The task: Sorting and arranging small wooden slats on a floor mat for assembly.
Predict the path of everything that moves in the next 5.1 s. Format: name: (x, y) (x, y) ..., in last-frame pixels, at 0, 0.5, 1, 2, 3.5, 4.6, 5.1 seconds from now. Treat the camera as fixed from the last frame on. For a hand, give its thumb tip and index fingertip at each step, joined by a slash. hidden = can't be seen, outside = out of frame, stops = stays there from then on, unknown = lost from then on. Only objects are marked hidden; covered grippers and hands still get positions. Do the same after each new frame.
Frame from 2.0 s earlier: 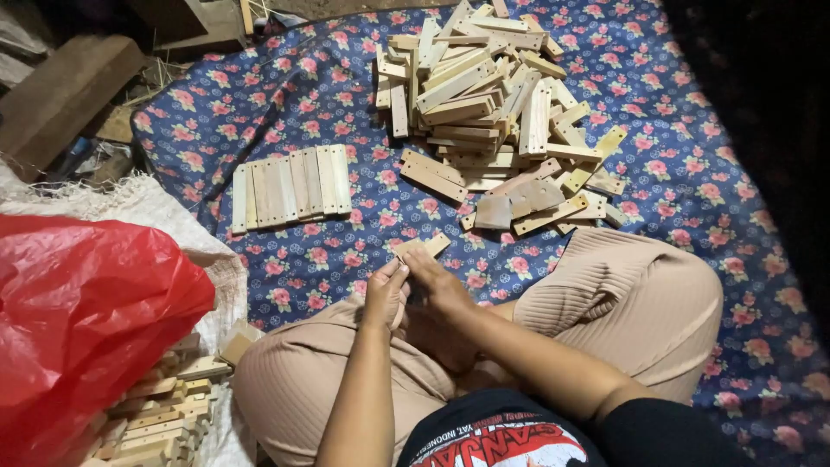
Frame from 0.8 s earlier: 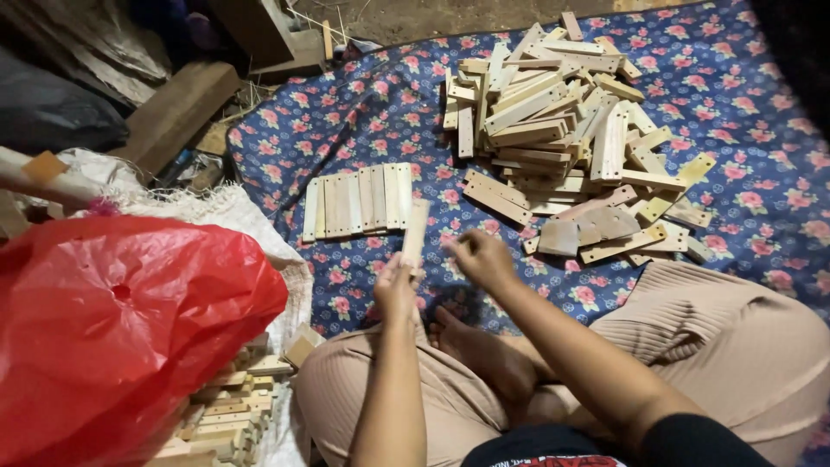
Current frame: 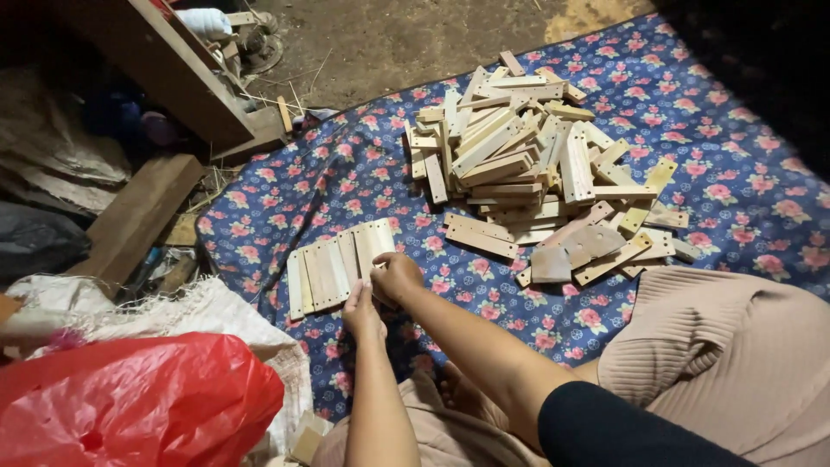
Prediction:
pale wooden slat with holes: (364, 257) (356, 249) (340, 252) stops
pinkish wooden slat with holes: (479, 228) (479, 228) (447, 219) (446, 237) (427, 307) (442, 300) (441, 303)
small tan sandpaper piece: hidden hidden hidden (481, 297) (450, 294) (439, 297) (425, 311)
left hand: (368, 281)/(355, 279) (362, 283)/(352, 283) (414, 273)/(408, 265) (459, 258)/(448, 253) (419, 330)/(413, 316) (430, 323)/(424, 310) (431, 325)/(422, 314)
right hand: (371, 276)/(374, 267) (369, 274)/(368, 267) (456, 245)/(458, 235) (465, 279)/(470, 257) (457, 335)/(444, 301) (444, 303)/(437, 308) (436, 333)/(423, 315)

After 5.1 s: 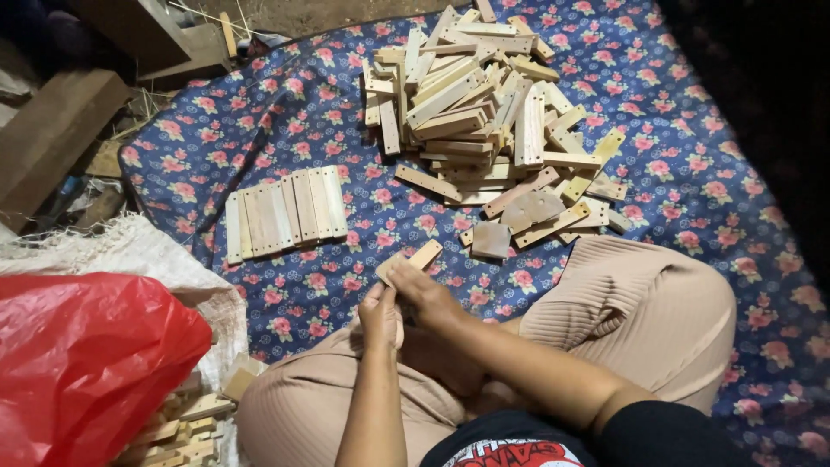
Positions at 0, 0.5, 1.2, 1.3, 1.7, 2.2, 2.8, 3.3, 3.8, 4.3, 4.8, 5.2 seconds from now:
small tan sandpaper piece: (393, 269) (396, 264) (436, 231) (418, 245) (434, 235) (410, 249) (404, 254) (423, 243) (386, 276) (395, 271) stops
left hand: (397, 282)/(388, 271) (394, 279)/(384, 267) (397, 272)/(390, 259) (397, 274)/(391, 260) (395, 271)/(389, 257) (396, 274)/(389, 260) (391, 275)/(384, 263) (391, 277)/(383, 268) (392, 294)/(398, 288) (402, 299)/(404, 288) stops
right hand: (402, 290)/(390, 272) (395, 312)/(394, 268) (446, 256)/(434, 231) (423, 260)/(414, 247) (427, 239)/(426, 235) (401, 263)/(390, 252) (406, 288)/(405, 264) (425, 270)/(418, 249) (405, 292)/(381, 281) (405, 311)/(394, 274) (401, 307)/(395, 276) (393, 319)/(393, 273)

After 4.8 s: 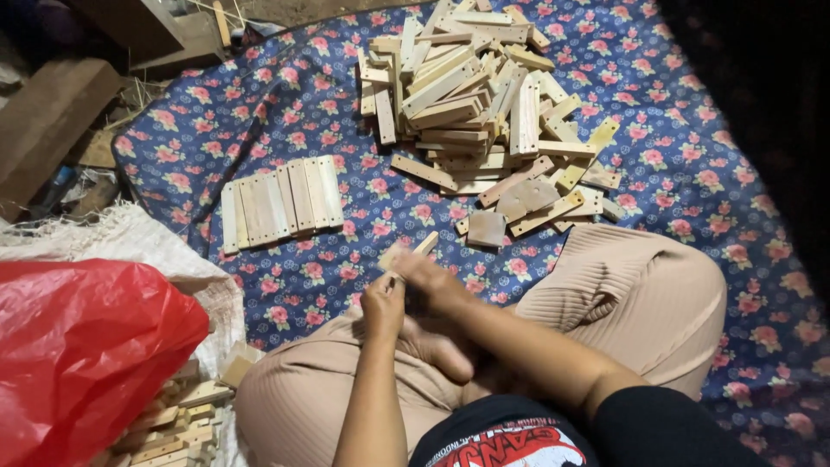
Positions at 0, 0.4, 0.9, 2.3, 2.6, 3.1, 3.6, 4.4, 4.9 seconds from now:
small tan sandpaper piece: (394, 258) (393, 261) (394, 260) (431, 237) (404, 245) (412, 243) (425, 238) (420, 243) (433, 233)
left hand: (400, 283)/(404, 284) (398, 289)/(401, 284) (401, 284)/(401, 275) (398, 266)/(396, 252) (389, 262)/(390, 251) stops
right hand: (400, 299)/(394, 268) (392, 311)/(391, 264) (398, 305)/(393, 266) (436, 273)/(426, 242) (425, 278)/(402, 254) (422, 272)/(407, 249) (429, 282)/(424, 243) (425, 271)/(418, 246) (438, 260)/(428, 230)

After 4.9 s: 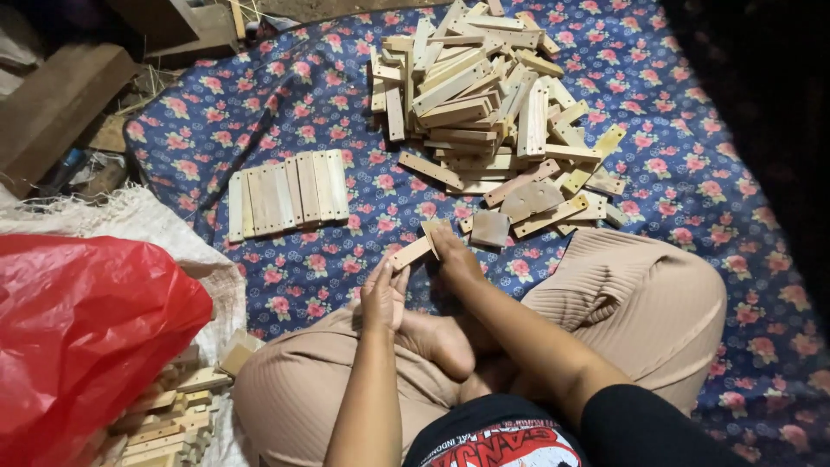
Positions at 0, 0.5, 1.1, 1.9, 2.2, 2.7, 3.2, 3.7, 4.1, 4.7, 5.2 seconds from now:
pinkish wooden slat with holes: (412, 252) (410, 250) (406, 255) (413, 249) (408, 254) (415, 250) (417, 249) (420, 255) (422, 259) (404, 254) (346, 191)
small tan sandpaper piece: (436, 232) (436, 229) (436, 230) (392, 258) (427, 228) (412, 239) (396, 254) (440, 231) (443, 237) (431, 238) hidden
left hand: (387, 262)/(389, 250) (382, 262)/(385, 254) (397, 267)/(393, 264) (394, 278)/(398, 276) (407, 271)/(403, 264) (408, 270)/(401, 260) (398, 278)/(400, 269) (408, 272)/(400, 251) (411, 279)/(404, 260) (399, 263)/(386, 250) (355, 240)/(348, 221)
right hand: (439, 260)/(432, 230) (432, 254)/(431, 229) (442, 245)/(437, 231) (406, 283)/(388, 259) (424, 230)/(418, 232) (413, 236)/(397, 248) (408, 287)/(394, 259) (450, 253)/(436, 229) (444, 273)/(439, 238) (436, 234)/(423, 222) (344, 205)/(352, 201)

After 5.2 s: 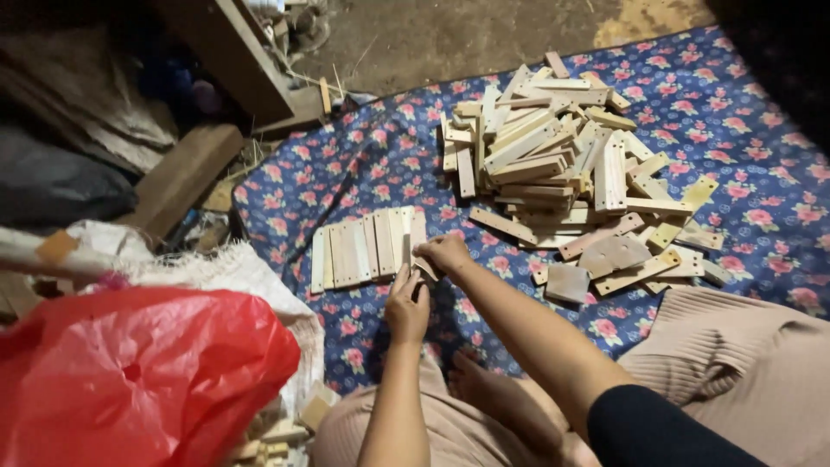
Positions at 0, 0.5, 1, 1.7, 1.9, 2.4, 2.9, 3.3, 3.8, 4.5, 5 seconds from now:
pinkish wooden slat with holes: (418, 241) (401, 231) (393, 230) (378, 231) stops
yellowish wooden slat with holes: (503, 226) (503, 226) (503, 226) (482, 221) (465, 235) (476, 290) (492, 298) (487, 290) stops
small tan sandpaper piece: hidden hidden hidden hidden hidden (501, 293) (495, 272) (474, 290) (493, 278) (462, 291) (470, 285)
left hand: (424, 288)/(417, 269) (400, 269)/(377, 266) (395, 272)/(376, 266) (465, 277)/(455, 261) (468, 276)/(451, 264) (466, 301)/(458, 294) (469, 315)/(461, 307) (461, 312)/(452, 302) (455, 302)/(451, 293) (459, 305)/(456, 299) (461, 305)/(457, 298)
right hand: (413, 254)/(420, 251) (396, 237)/(407, 231) (390, 241)/(396, 225) (489, 239)/(496, 228) (483, 242)/(486, 239) (504, 270)/(518, 251) (499, 293)/(497, 275) (481, 323)/(475, 290) (501, 315)/(488, 275) (465, 319)/(458, 288) (480, 312)/(466, 287)

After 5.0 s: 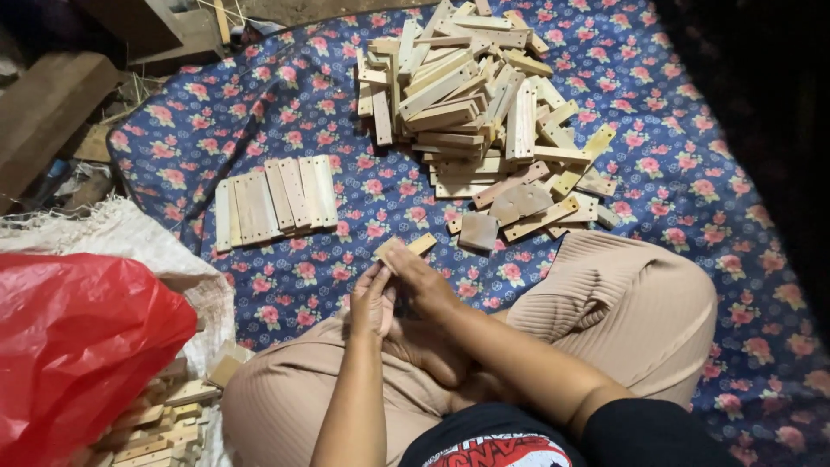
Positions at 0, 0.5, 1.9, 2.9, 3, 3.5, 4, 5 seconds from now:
small tan sandpaper piece: (392, 250) (398, 246) (428, 233) (406, 241) (386, 258) (410, 235) (404, 243) (382, 263)
left hand: (387, 269)/(382, 262) (385, 267)/(383, 260) (383, 268)/(380, 262) (379, 265)/(377, 261) (382, 269)/(378, 264) (394, 269)/(386, 265) (397, 275)/(388, 267) (388, 289)/(388, 283)
right hand: (403, 277)/(388, 253) (422, 280)/(410, 251) (437, 251)/(425, 231) (400, 247)/(399, 243) (383, 292)/(383, 260) (424, 280)/(411, 242) (410, 241)/(395, 252) (386, 310)/(383, 266)

